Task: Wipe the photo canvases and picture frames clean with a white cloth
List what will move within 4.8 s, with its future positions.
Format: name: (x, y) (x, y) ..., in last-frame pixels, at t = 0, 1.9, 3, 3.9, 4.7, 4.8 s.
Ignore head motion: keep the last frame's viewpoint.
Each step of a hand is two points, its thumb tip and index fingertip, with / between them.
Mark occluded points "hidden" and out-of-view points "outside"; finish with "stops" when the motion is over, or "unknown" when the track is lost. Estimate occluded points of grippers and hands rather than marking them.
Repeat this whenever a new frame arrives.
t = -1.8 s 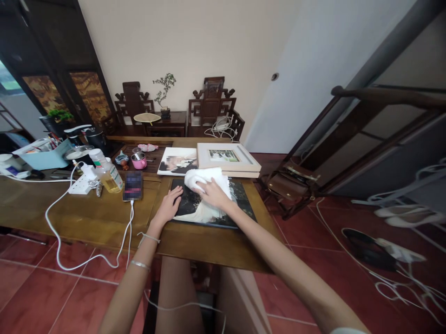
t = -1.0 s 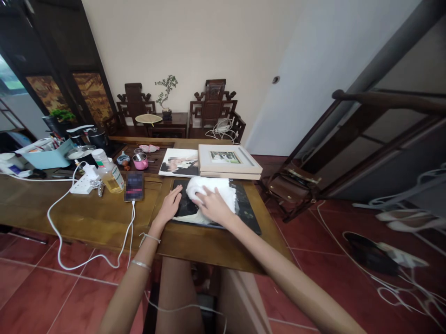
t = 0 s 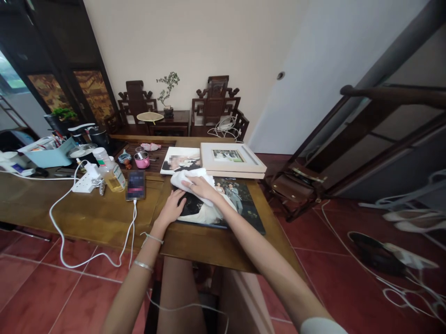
white cloth: (193, 182) (239, 195) (231, 187) (219, 194) (211, 187) (213, 197)
right hand: (184, 181)/(183, 183) (237, 204)/(234, 206) (219, 197)/(216, 196) (208, 208)/(205, 207) (200, 194)/(198, 194) (201, 208)/(199, 208)

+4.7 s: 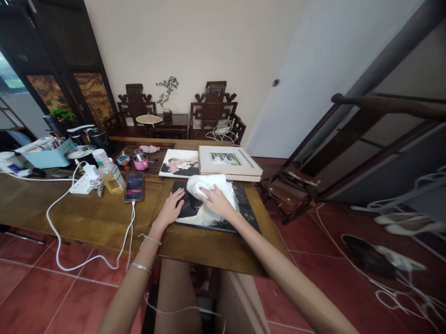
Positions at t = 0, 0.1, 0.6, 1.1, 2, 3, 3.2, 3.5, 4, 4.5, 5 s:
white cloth: (209, 189) (211, 200) (225, 193) (206, 216) (233, 187) (238, 204) (234, 228) (243, 194) (234, 227) (207, 194) (249, 212)
left hand: (183, 200)/(188, 192) (184, 200)/(188, 192) (184, 199)/(188, 191) (184, 199)/(188, 190) (185, 202)/(189, 193) (185, 202)/(186, 192) (184, 201)/(186, 193) (184, 202)/(186, 192) (184, 201)/(186, 193) (179, 197)/(183, 190) (177, 197)/(175, 190)
right hand: (198, 196)/(197, 197) (200, 210)/(197, 210) (210, 200)/(209, 200) (203, 232)/(201, 236) (228, 185)/(225, 191) (230, 216)/(228, 220) (233, 248)/(231, 248) (237, 200)/(232, 203) (233, 248)/(231, 249) (193, 200)/(191, 200) (246, 216)/(244, 224)

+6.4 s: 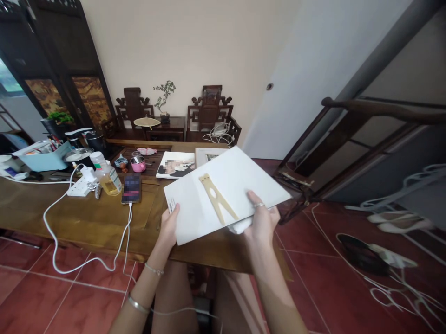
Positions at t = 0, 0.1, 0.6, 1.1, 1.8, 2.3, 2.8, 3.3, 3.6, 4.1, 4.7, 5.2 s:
white cloth: (241, 225) (246, 230) (277, 197) (239, 211) (238, 211) (239, 211) (231, 201) (231, 195) (235, 205) (231, 195) (240, 225) (211, 205)
dark wedding photo canvas with white back and stand: (223, 193) (219, 197) (207, 209) stops
left hand: (181, 204)/(182, 204) (178, 200)/(179, 203) (175, 196)/(175, 200) (180, 206)/(169, 203) (182, 207)/(181, 198) (180, 207)/(180, 197) (176, 203)/(180, 196) stops
right hand: (253, 191)/(259, 188) (267, 197)/(261, 194) (266, 223)/(265, 230) (244, 232)/(227, 227) (243, 232)/(224, 226) (244, 231)/(226, 225) (232, 221)/(215, 215) (228, 209)/(218, 204) (235, 222)/(222, 216) (228, 208)/(220, 203) (246, 243)/(234, 240) (212, 226)/(199, 221)

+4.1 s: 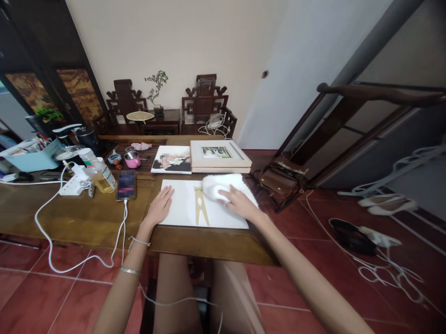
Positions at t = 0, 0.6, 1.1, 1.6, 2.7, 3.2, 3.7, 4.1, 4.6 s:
white cloth: (226, 187) (235, 217) (206, 198) (205, 184) (194, 217) (194, 191) (202, 200) (185, 205) (189, 184)
left hand: (171, 199)/(175, 191) (171, 199)/(174, 190) (171, 199)/(174, 190) (171, 199)/(174, 190) (170, 199)/(175, 190) (170, 199)/(174, 190) (171, 198)/(174, 189) (160, 191)/(166, 183) (170, 196)/(174, 192)
right hand: (224, 200)/(216, 196) (241, 233)/(230, 231) (208, 219)/(195, 214) (202, 196)/(196, 192) (194, 241)/(179, 234) (188, 208)/(180, 201) (202, 217)/(191, 212) (181, 229)/(170, 225) (178, 188)/(176, 186)

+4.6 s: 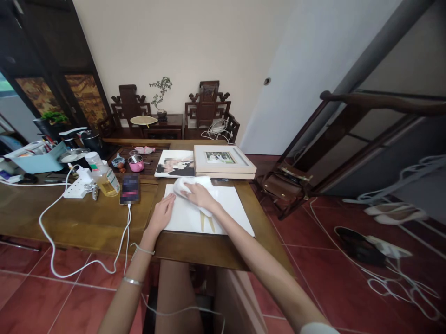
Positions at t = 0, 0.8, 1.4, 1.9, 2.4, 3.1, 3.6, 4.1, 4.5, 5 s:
white cloth: (193, 188) (237, 223) (228, 195) (232, 202) (237, 216) (229, 193) (227, 195) (225, 228) (213, 191) (211, 218)
left hand: (174, 201)/(178, 196) (178, 208)/(177, 195) (179, 208)/(178, 195) (179, 208)/(178, 195) (176, 206)/(177, 195) stops
right hand: (182, 193)/(180, 191) (252, 252)/(238, 250) (239, 216)/(224, 211) (244, 221)/(228, 217) (251, 240)/(231, 236) (234, 212)/(221, 206) (232, 211)/(220, 202) (234, 255)/(213, 248) (213, 208)/(202, 200) (224, 243)/(205, 237)

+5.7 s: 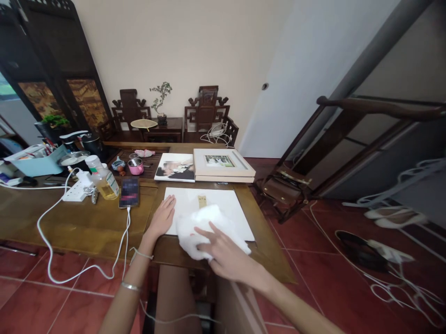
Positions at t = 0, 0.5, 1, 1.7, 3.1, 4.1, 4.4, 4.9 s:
white cloth: (208, 231) (198, 200) (203, 198) (201, 202) (227, 192) (227, 197) (243, 237) (209, 203)
right hand: (214, 256)/(195, 250) (191, 222)/(182, 214) (197, 215)/(187, 208) (204, 217)/(190, 213) (231, 208)/(218, 205) (235, 213)/(220, 207) (262, 256)/(240, 251) (214, 225)/(198, 219)

